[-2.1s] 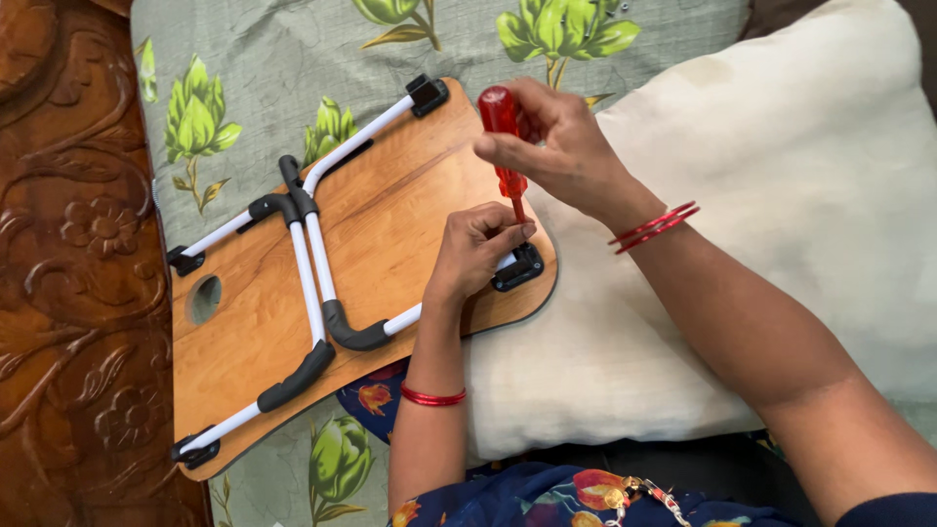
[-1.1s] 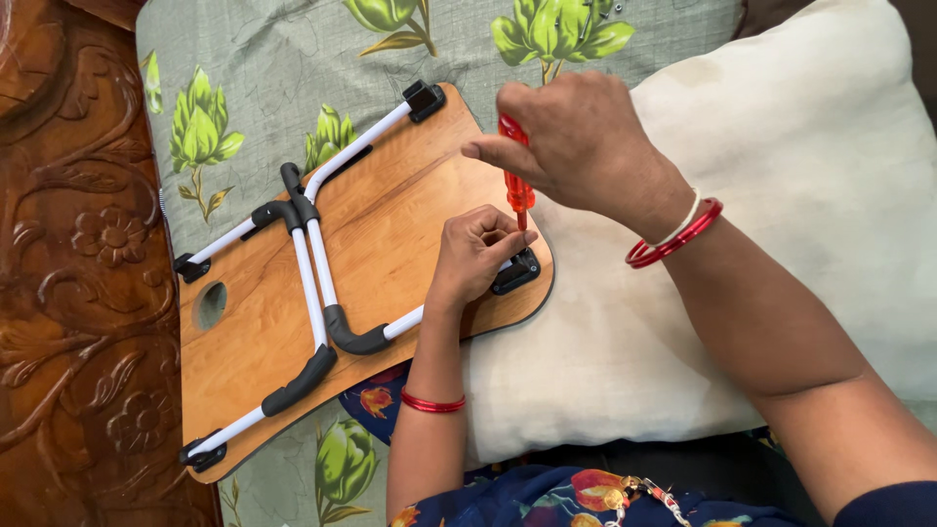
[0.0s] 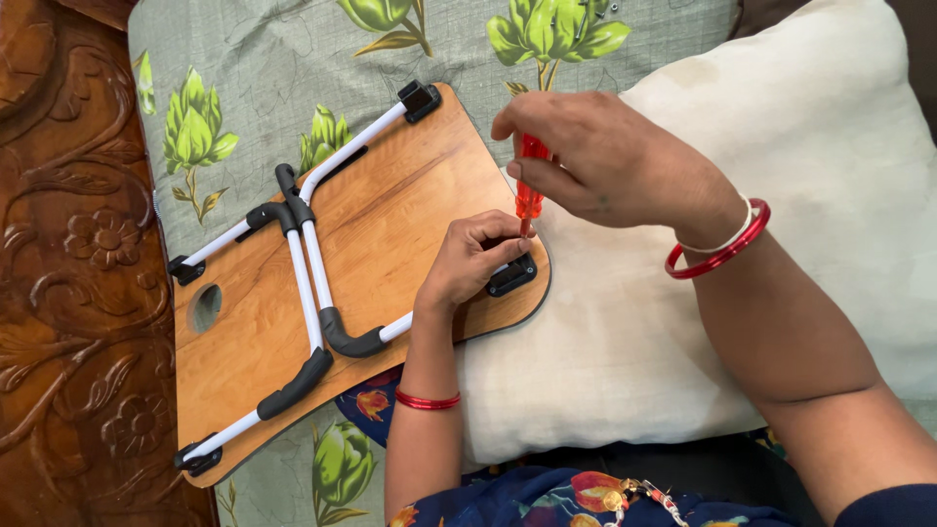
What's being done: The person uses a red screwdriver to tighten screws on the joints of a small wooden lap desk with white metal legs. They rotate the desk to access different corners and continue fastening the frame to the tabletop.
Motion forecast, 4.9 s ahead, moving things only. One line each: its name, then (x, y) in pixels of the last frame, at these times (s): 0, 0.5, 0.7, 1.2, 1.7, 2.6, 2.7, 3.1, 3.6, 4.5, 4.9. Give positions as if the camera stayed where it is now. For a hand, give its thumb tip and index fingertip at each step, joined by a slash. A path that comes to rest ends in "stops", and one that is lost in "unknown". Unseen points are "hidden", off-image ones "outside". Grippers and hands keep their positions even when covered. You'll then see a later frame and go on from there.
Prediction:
red screwdriver: (530, 181) (534, 180) (538, 180) (535, 180) (545, 175) (585, 136) (596, 126) (592, 133) stops
left hand: (528, 242)/(530, 238) (532, 240)/(521, 244) (529, 243)/(532, 239) (534, 242)/(521, 245) (531, 243)/(520, 247) (521, 240)/(518, 240) (520, 244)/(516, 247) (512, 252)/(512, 257) (524, 249)/(528, 242) (507, 249)/(500, 238) (498, 224)/(501, 223)
right hand: (506, 165)/(508, 137) (505, 159)/(517, 132) (520, 166)/(511, 130) (501, 156)/(518, 120) (501, 146)/(522, 111) (567, 73)/(592, 93) (588, 59)/(608, 81) (579, 76)/(603, 94) (576, 83)/(602, 102) (590, 73)/(602, 100) (601, 69)/(598, 95)

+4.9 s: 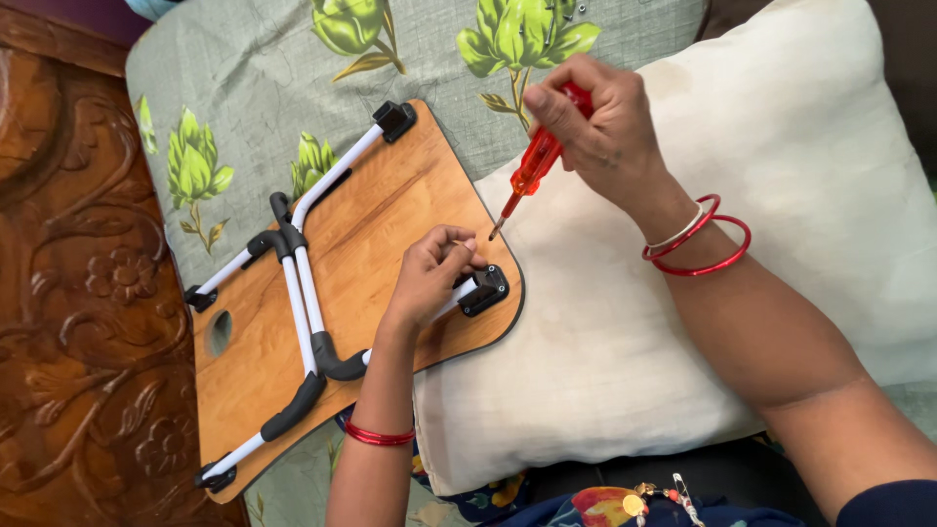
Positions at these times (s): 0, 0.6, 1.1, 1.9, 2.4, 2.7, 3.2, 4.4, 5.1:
red screwdriver: (539, 155) (528, 161) (521, 190) (494, 206) (479, 207) (485, 206) (454, 252) (488, 220) (481, 221)
left hand: (471, 241)/(476, 238) (449, 214)/(471, 225) (449, 210)/(471, 222) (451, 213)/(478, 224) (452, 213)/(481, 228) (452, 213)/(480, 227) (454, 221)/(481, 235) stops
right hand: (535, 93)/(542, 114) (532, 99)/(539, 114) (512, 144)/(519, 147) (469, 169)/(492, 155) (454, 181)/(467, 153) (473, 158)/(455, 168) (407, 234)/(406, 243) (440, 202)/(502, 177) (465, 231)/(456, 194)

